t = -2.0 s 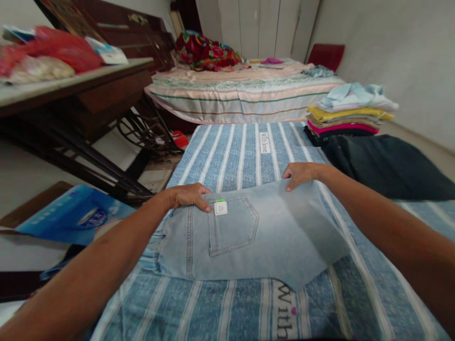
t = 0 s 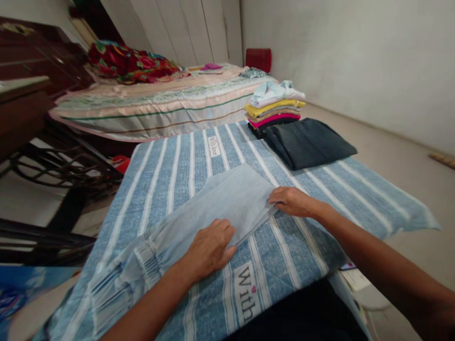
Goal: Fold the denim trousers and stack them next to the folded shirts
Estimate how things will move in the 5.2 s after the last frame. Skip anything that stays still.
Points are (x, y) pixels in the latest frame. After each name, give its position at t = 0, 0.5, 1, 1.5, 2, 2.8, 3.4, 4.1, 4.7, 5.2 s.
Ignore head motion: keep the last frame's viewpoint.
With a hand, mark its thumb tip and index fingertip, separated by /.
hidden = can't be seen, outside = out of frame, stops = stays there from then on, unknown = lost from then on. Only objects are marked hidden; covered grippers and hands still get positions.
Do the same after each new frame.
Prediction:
left hand: (234, 246)/(231, 244) (228, 228)/(226, 238) (234, 242)/(229, 239) (231, 246)/(231, 243) (225, 246)/(235, 240) (227, 242)/(233, 244) (263, 205)/(267, 198) (263, 204)/(265, 204) (273, 209)/(272, 200) (270, 211)/(273, 200)
right hand: (277, 204)/(271, 209) (278, 200)/(267, 202) (270, 213)/(265, 213) (266, 210)/(257, 212) (262, 212)/(257, 210) (283, 199)/(278, 196) (279, 194)/(279, 194) (280, 195)/(280, 197) (282, 197)/(278, 194) (284, 199)/(278, 192)

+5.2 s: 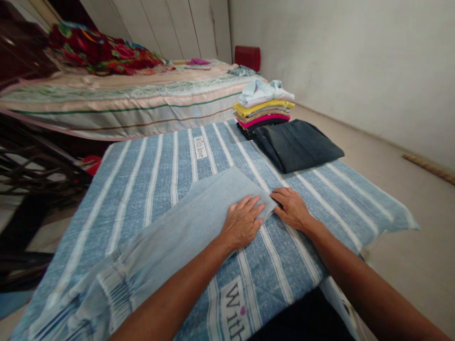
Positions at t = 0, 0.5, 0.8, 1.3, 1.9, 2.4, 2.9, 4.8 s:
light blue denim trousers: (175, 237) (176, 234) (175, 233) (174, 230) (177, 236) (179, 238) (188, 249) (192, 251)
left hand: (261, 219)/(264, 207) (259, 217)/(264, 207) (258, 216)/(261, 203) (255, 189)/(243, 176) (251, 186)/(239, 174) (246, 189)/(235, 177) (239, 202)/(228, 191) outside/(50, 336)
right hand: (275, 205)/(269, 198) (262, 212)/(255, 200) (264, 219)/(262, 199) unknown

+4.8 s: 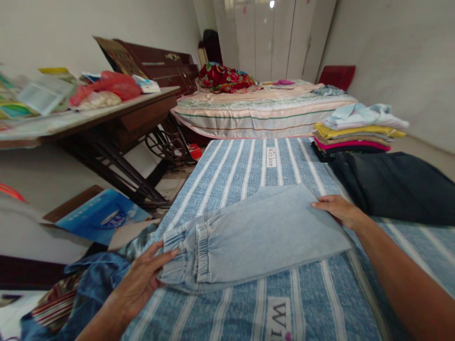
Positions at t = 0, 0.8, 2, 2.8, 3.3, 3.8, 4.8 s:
light blue denim trousers: (252, 237) (266, 239) (269, 239) (268, 242) (268, 245) (267, 248) (264, 241)
left hand: (180, 249)/(172, 240) (194, 184)/(194, 178) (265, 218)/(260, 203) (259, 219)/(260, 202) (249, 216)/(257, 203) (252, 225)/(255, 212) (192, 200)/(184, 200)
right hand: (310, 206)/(313, 207) (326, 255)/(323, 251) (328, 230)/(334, 219) (260, 216)/(255, 202) (255, 219)/(255, 205) (256, 219)/(256, 205) (250, 226)/(250, 211)

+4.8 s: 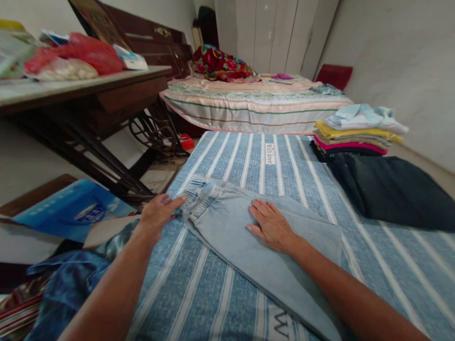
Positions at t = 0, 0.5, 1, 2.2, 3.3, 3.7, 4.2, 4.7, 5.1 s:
light blue denim trousers: (263, 242) (262, 238) (262, 240) (284, 253) (292, 242) (290, 246) (290, 250) (283, 241) (283, 238)
left hand: (185, 197)/(175, 197) (191, 199)/(189, 198) (198, 204)/(194, 199) (261, 256)/(285, 222) (263, 237)/(270, 197) (268, 254)/(284, 224) (279, 275)/(295, 254) (275, 269)/(270, 248) (273, 263)/(268, 241)
right hand: (249, 227)/(249, 210) (248, 227)/(249, 209) (250, 226)/(249, 217) (291, 185)/(269, 196) (335, 208)/(290, 206) (312, 220)/(296, 216) (294, 243)/(294, 230) (288, 231)/(288, 209) (290, 232)/(291, 208)

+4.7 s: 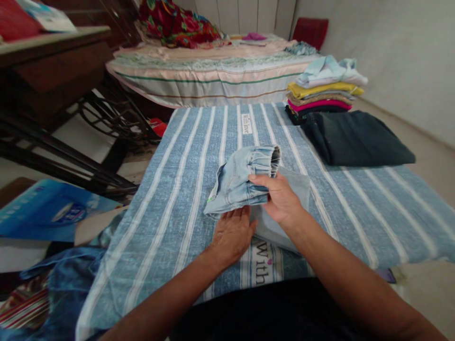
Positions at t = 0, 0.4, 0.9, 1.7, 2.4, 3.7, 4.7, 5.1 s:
light blue denim trousers: (254, 194) (254, 191) (253, 194) (258, 200) (259, 199) (259, 198) (261, 199) (263, 200)
left hand: (252, 219)/(247, 205) (250, 215)/(245, 200) (249, 221)/(248, 207) (241, 243)/(236, 221) (234, 255)/(238, 237) (280, 201)/(278, 181) (275, 241)/(285, 208) (276, 232)/(282, 192)
right hand: (251, 180)/(253, 165) (251, 179)/(254, 163) (255, 187)/(261, 171) (279, 212)/(280, 194) (282, 212)/(281, 194) (273, 214)/(277, 186) (304, 227)/(294, 204) (297, 198)/(283, 192)

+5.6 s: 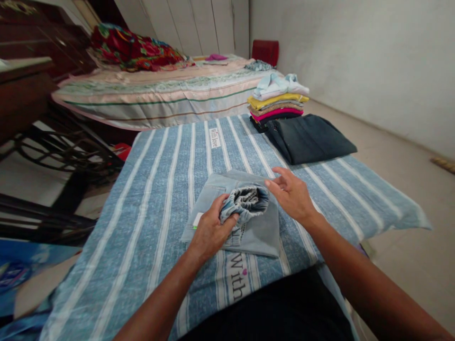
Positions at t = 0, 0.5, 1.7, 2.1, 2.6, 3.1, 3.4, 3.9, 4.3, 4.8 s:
left hand: (236, 214)/(231, 195) (241, 230)/(222, 192) (251, 239)/(249, 211) (260, 247)/(253, 216) (242, 226)/(248, 209) (253, 220)/(249, 199) (253, 219)/(250, 198) (254, 222)/(248, 199) (253, 223)/(247, 197) (253, 223)/(245, 197)
right hand: (263, 185)/(266, 173) (243, 182)/(248, 169) (268, 226)/(262, 230) (246, 211)/(244, 194) (238, 207)/(240, 187) (242, 218)/(249, 196) (245, 215)/(248, 195) (253, 190)/(256, 190) (246, 196)/(251, 195) (247, 197)/(243, 193)

